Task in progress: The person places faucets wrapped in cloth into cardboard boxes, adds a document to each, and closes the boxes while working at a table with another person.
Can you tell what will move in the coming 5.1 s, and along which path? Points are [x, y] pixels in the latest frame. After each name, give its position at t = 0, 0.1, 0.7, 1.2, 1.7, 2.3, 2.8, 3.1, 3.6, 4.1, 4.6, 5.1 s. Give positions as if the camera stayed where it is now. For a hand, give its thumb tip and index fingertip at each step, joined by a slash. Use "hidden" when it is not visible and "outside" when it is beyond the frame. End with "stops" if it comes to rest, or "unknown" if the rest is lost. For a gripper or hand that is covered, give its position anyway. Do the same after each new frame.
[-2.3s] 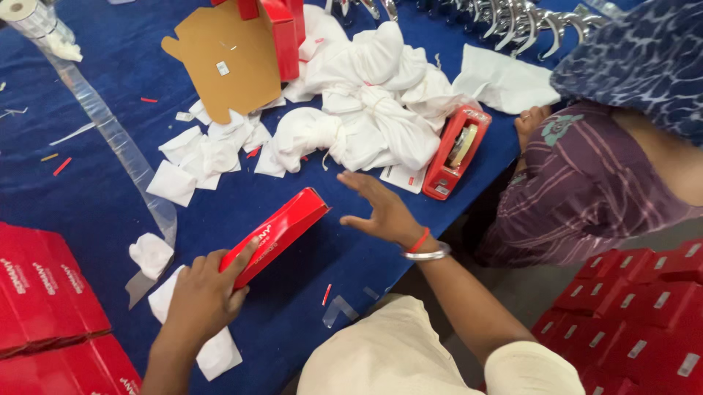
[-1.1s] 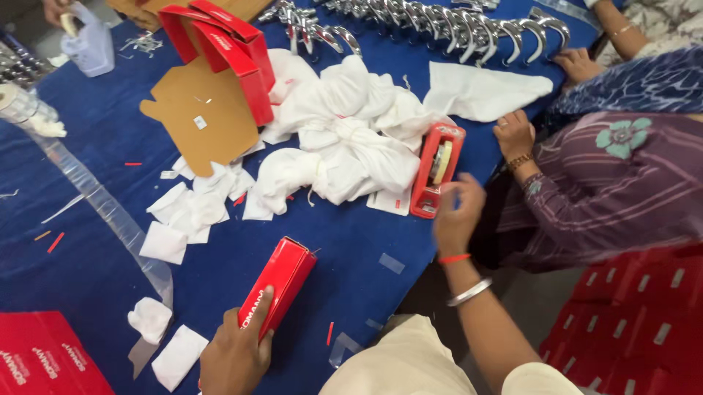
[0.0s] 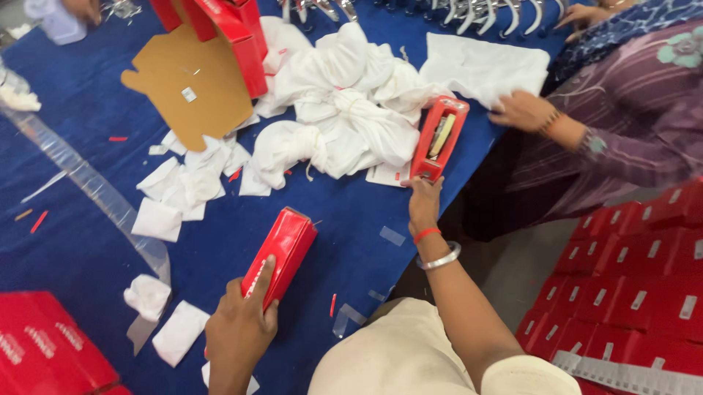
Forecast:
red Somany cardboard box: [277, 258] [278, 256] [284, 260] [288, 266] [257, 330] outside outside stops
red Somany cardboard box: [231, 38] [231, 38] [231, 38] [231, 38] [231, 38] [231, 38] [231, 38] [231, 38] [231, 38] [227, 32] [28, 222] [141, 269]
white printed document card: [389, 174] [389, 174] [389, 174] [389, 174] [389, 174] [389, 174] [389, 174] [389, 174] [380, 164] [388, 185] [375, 164] [372, 238]
small white pouch: [228, 380] [228, 380] [228, 380] [228, 380] [228, 380] [228, 380] [223, 314] [273, 244] stops
small white pouch: [180, 332] [180, 332] [180, 332] [180, 332] [180, 332] [180, 332] [169, 346] [210, 294] [226, 256] stops
small white pouch: [147, 296] [147, 296] [147, 296] [147, 296] [147, 296] [147, 296] [147, 296] [162, 283] [199, 247] stops
left hand: [274, 304]/[268, 258] [275, 302]/[269, 255] [273, 298]/[268, 289] [271, 259]/[264, 257] outside/[226, 344] outside [152, 387]/[109, 388] [161, 283]/[141, 291] [226, 260]/[206, 255] [247, 33]/[247, 49] [122, 316]/[105, 282] [250, 277]/[248, 270]
right hand: [417, 177]/[401, 180] [420, 185]/[406, 191] [289, 268]/[298, 292] [302, 266]/[305, 279] [240, 329]/[229, 318] [264, 388]/[254, 380] [223, 356]/[196, 359] [302, 349]/[279, 320] [386, 176]/[388, 169] [387, 191]/[390, 183] [383, 176]/[384, 166] [421, 212]/[425, 210]

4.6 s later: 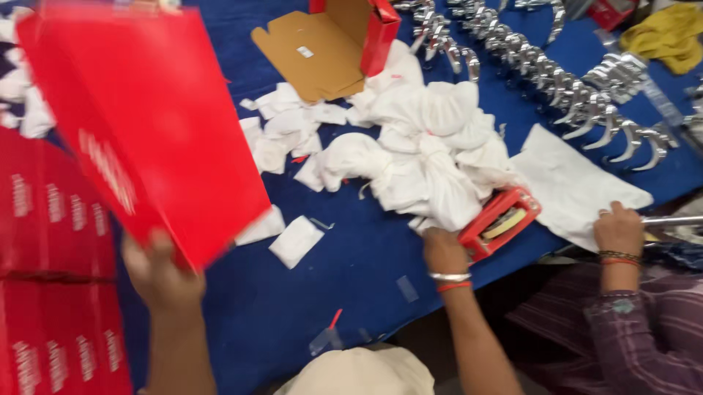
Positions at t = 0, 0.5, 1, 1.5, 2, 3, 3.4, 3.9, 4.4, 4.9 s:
red Somany cardboard box: [154, 137] [223, 200] [290, 278] [257, 272] [257, 272] [257, 272] [257, 272] [257, 272] [261, 293] [260, 284]
white printed document card: [424, 225] [402, 296] [278, 281] [288, 281] [234, 289] [234, 289] [234, 289] [234, 289] hidden hidden
faucet wrapped in white cloth: [439, 178] [439, 178] [439, 178] [439, 178] [439, 178] [236, 265] [250, 281] [263, 279] hidden hidden
small white pouch: [297, 241] [297, 241] [266, 254] [230, 268] [163, 339] [306, 258] [306, 258] hidden hidden hidden
left hand: [154, 244]/[155, 203] [268, 267]/[270, 259] [259, 327]/[257, 318] [243, 268]/[236, 249] [174, 327]/[150, 318] [219, 322]/[211, 322] [262, 300]/[242, 272] [166, 235]/[133, 224] [214, 336]/[203, 301] [182, 306]/[174, 293]
right hand: [424, 238]/[429, 230] [452, 299]/[456, 298] [292, 325]/[294, 302] [318, 319]/[307, 308] [360, 273]/[354, 266] [286, 286]/[264, 266] [296, 290]/[272, 276] [333, 185]/[357, 159] [339, 296]/[325, 266] [345, 265]/[354, 243]

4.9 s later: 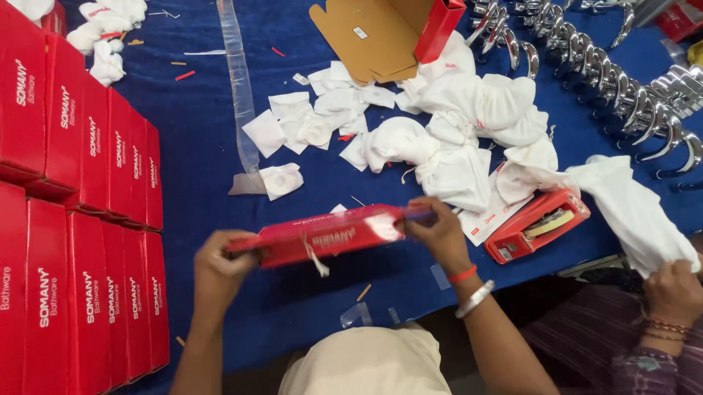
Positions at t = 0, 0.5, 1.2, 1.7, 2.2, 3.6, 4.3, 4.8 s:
red Somany cardboard box: [330, 236] [325, 220] [325, 227] [320, 228] [321, 227] [333, 219] [346, 244] [397, 246]
left hand: [258, 250]/[250, 237] [271, 247]/[245, 201] [267, 249]/[247, 212] [267, 250]/[247, 215] [268, 251]/[246, 215] [280, 254]/[273, 216] [312, 279]/[338, 246] [353, 278]/[382, 250]
right hand: [404, 228]/[412, 209] [398, 227]/[396, 181] [303, 268]/[285, 239] [304, 251]/[313, 214] [307, 254]/[311, 220] [383, 236]/[389, 213] [388, 259]/[378, 239] [423, 263]/[424, 243]

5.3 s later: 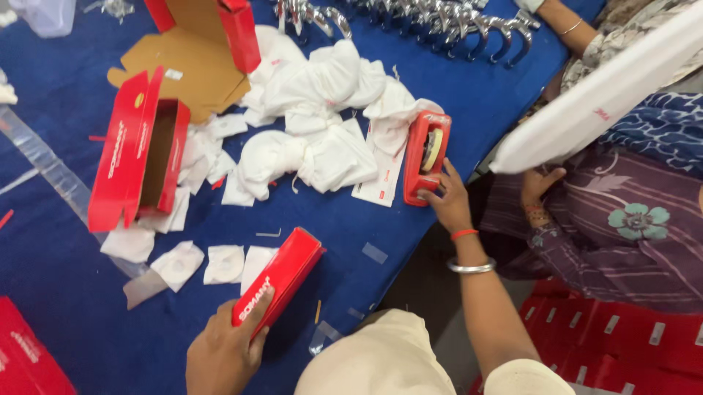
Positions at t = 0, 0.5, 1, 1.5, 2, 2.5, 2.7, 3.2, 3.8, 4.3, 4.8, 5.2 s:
red Somany cardboard box: [277, 280] [273, 281] [275, 285] [284, 275] [287, 290] [289, 286] [303, 273] [273, 291] outside outside hidden hidden
red Somany cardboard box: [148, 154] [148, 154] [148, 154] [148, 154] [148, 154] [148, 154] [148, 154] [148, 154] [148, 154] [148, 154] [108, 149] [11, 202]
small white pouch: [258, 267] [258, 267] [258, 267] [258, 267] [258, 267] [258, 267] [258, 267] [258, 267] [258, 267] [202, 313] [259, 267] [247, 260]
left hand: [264, 329]/[267, 285] [263, 328]/[266, 284] [264, 331]/[266, 286] [276, 323]/[275, 282] [279, 331]/[283, 315] [284, 328]/[286, 306] [297, 311]/[264, 285] [251, 331]/[257, 287] unknown
right hand: [418, 193]/[425, 175] [449, 160]/[434, 167] [455, 183]/[445, 189] [421, 194]/[418, 202] [300, 297]/[302, 309] [303, 293]/[312, 308] [308, 293]/[325, 310] [251, 303]/[259, 294] [250, 353]/[242, 340] [201, 339]/[180, 318] [266, 277]/[262, 255] [275, 261]/[273, 239]

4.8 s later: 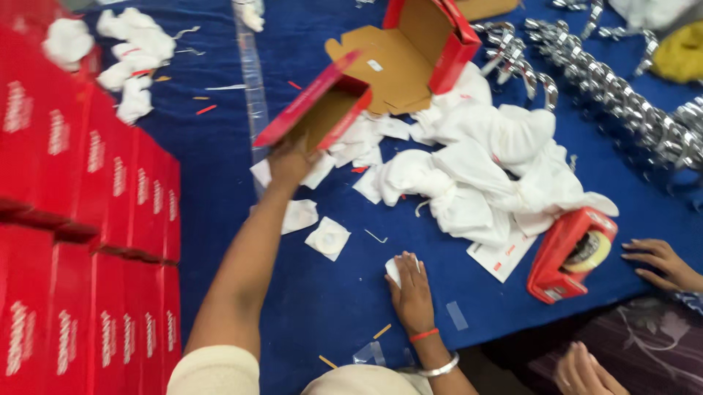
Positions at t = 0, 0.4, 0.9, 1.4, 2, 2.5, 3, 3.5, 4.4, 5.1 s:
red Somany cardboard box: [324, 110] [268, 117] [293, 264] [320, 285] [329, 286] [329, 316] [341, 305] [341, 305] [341, 305] [334, 294]
white printed document card: [500, 255] [500, 255] [492, 250] [502, 261] [344, 289] [362, 312] stops
faucet wrapped in white cloth: [500, 181] [500, 181] [500, 181] [500, 181] [500, 181] [500, 181] [495, 189] [556, 164] [332, 295] [338, 298]
small white pouch: [400, 269] [414, 261] [395, 288] [395, 288] [395, 288] [403, 273] [421, 284] [425, 268] hidden hidden
left hand: [317, 153]/[302, 131] [260, 184]/[246, 179] [255, 296]/[228, 276] [264, 300]/[242, 246] [278, 314]/[255, 271] [274, 329]/[257, 293] [318, 335]/[314, 330] [453, 284]/[459, 273] [313, 330]/[305, 308] [264, 285]/[260, 271]
right hand: [387, 278]/[396, 259] [406, 272]/[416, 252] [485, 267]/[490, 270] [492, 283]/[501, 282] [343, 340]/[342, 326] [400, 286]/[399, 260] [479, 208]/[499, 191] [532, 191]/[545, 184] [349, 327]/[333, 303] [402, 258]/[406, 246]

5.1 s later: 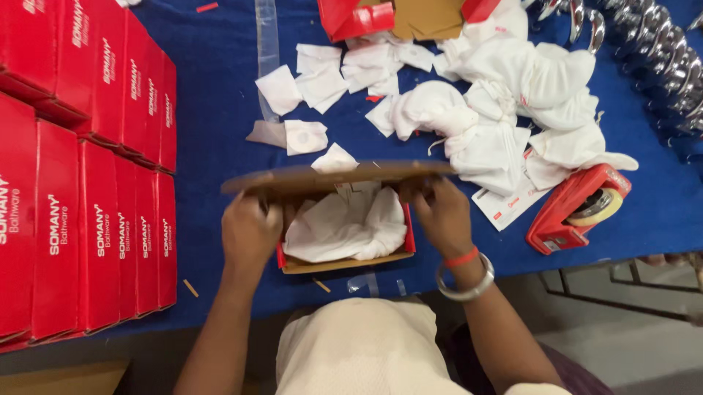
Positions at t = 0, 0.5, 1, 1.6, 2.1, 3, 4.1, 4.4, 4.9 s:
red Somany cardboard box: [346, 222] [352, 240] [354, 218] [352, 222] [372, 223] [383, 219] [373, 213] [365, 252] outside
left hand: [272, 207]/[269, 192] [283, 261]/[283, 246] [283, 240]/[263, 197] [292, 263]/[280, 228] [330, 255]/[361, 224] [341, 250]/[368, 215] [379, 219]/[363, 198] [354, 254]/[365, 223] [41, 223]/outside
right hand: [416, 196]/[421, 185] [427, 246]/[426, 229] [419, 225]/[428, 176] [422, 223]/[421, 213] [587, 258]/[579, 256] [557, 251]/[552, 247] [381, 222]/[374, 232] [361, 213]/[359, 211] [329, 250]/[318, 231]

